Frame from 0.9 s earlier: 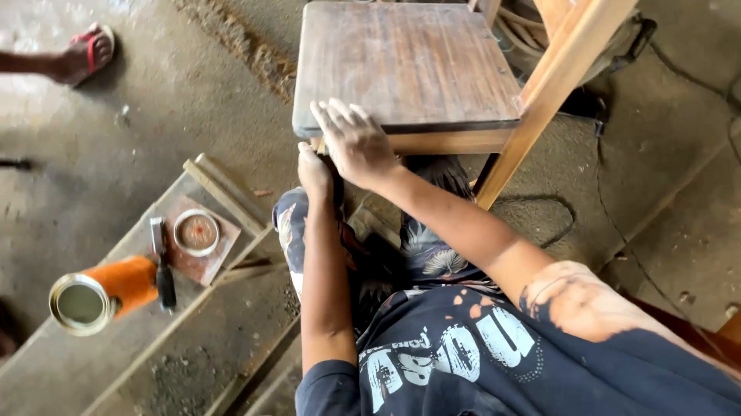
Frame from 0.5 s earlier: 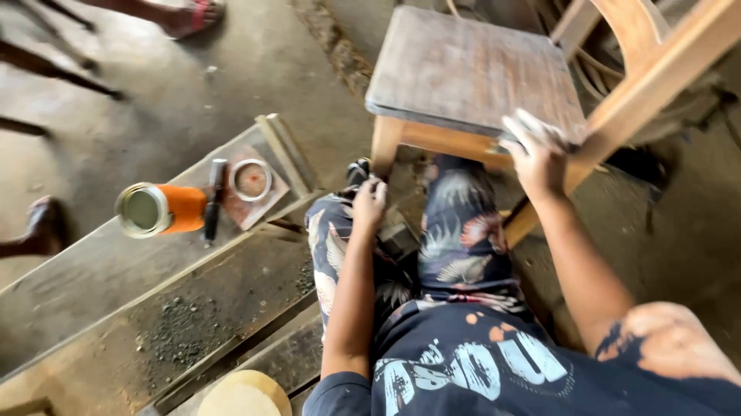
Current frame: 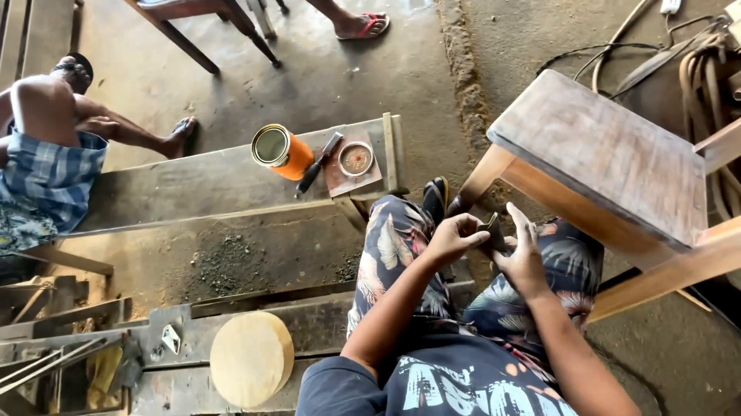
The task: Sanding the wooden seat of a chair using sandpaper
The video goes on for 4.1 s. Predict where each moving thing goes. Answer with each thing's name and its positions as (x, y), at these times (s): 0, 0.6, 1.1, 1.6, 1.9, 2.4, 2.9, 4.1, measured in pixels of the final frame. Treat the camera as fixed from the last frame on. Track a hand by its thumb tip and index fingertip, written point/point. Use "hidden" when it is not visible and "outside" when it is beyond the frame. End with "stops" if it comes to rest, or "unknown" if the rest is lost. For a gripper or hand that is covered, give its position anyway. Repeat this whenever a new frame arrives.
folded dark gray sandpaper: (493, 235) (482, 160) (495, 164) (498, 171) (466, 181) (479, 178) (485, 167) (497, 212)
left hand: (489, 235)/(486, 224) (475, 152)/(467, 142) (499, 165)/(480, 149) (493, 159)/(474, 143) (473, 180)/(462, 153) (483, 180)/(472, 152) (490, 179)/(478, 147) (498, 210)/(494, 215)
right hand: (487, 247)/(509, 208) (580, 243)/(584, 230) (557, 238)/(555, 229) (569, 237)/(568, 226) (572, 238)/(569, 228) (564, 237)/(560, 229) (562, 234)/(559, 228) (521, 242)/(540, 221)

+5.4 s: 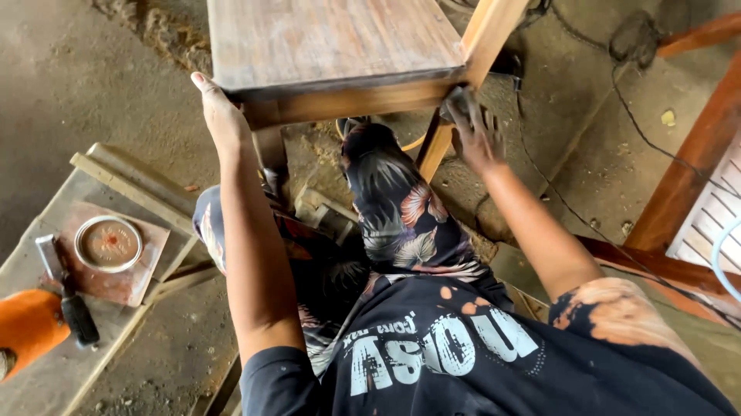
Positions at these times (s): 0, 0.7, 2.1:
folded dark gray sandpaper: (455, 102) (463, 92) (386, 95)
left hand: (193, 79)/(209, 75) (177, 89)/(227, 77) (227, 98)/(251, 102)
right hand: (455, 125)/(441, 101) (435, 123)/(454, 91) (338, 128)/(382, 86)

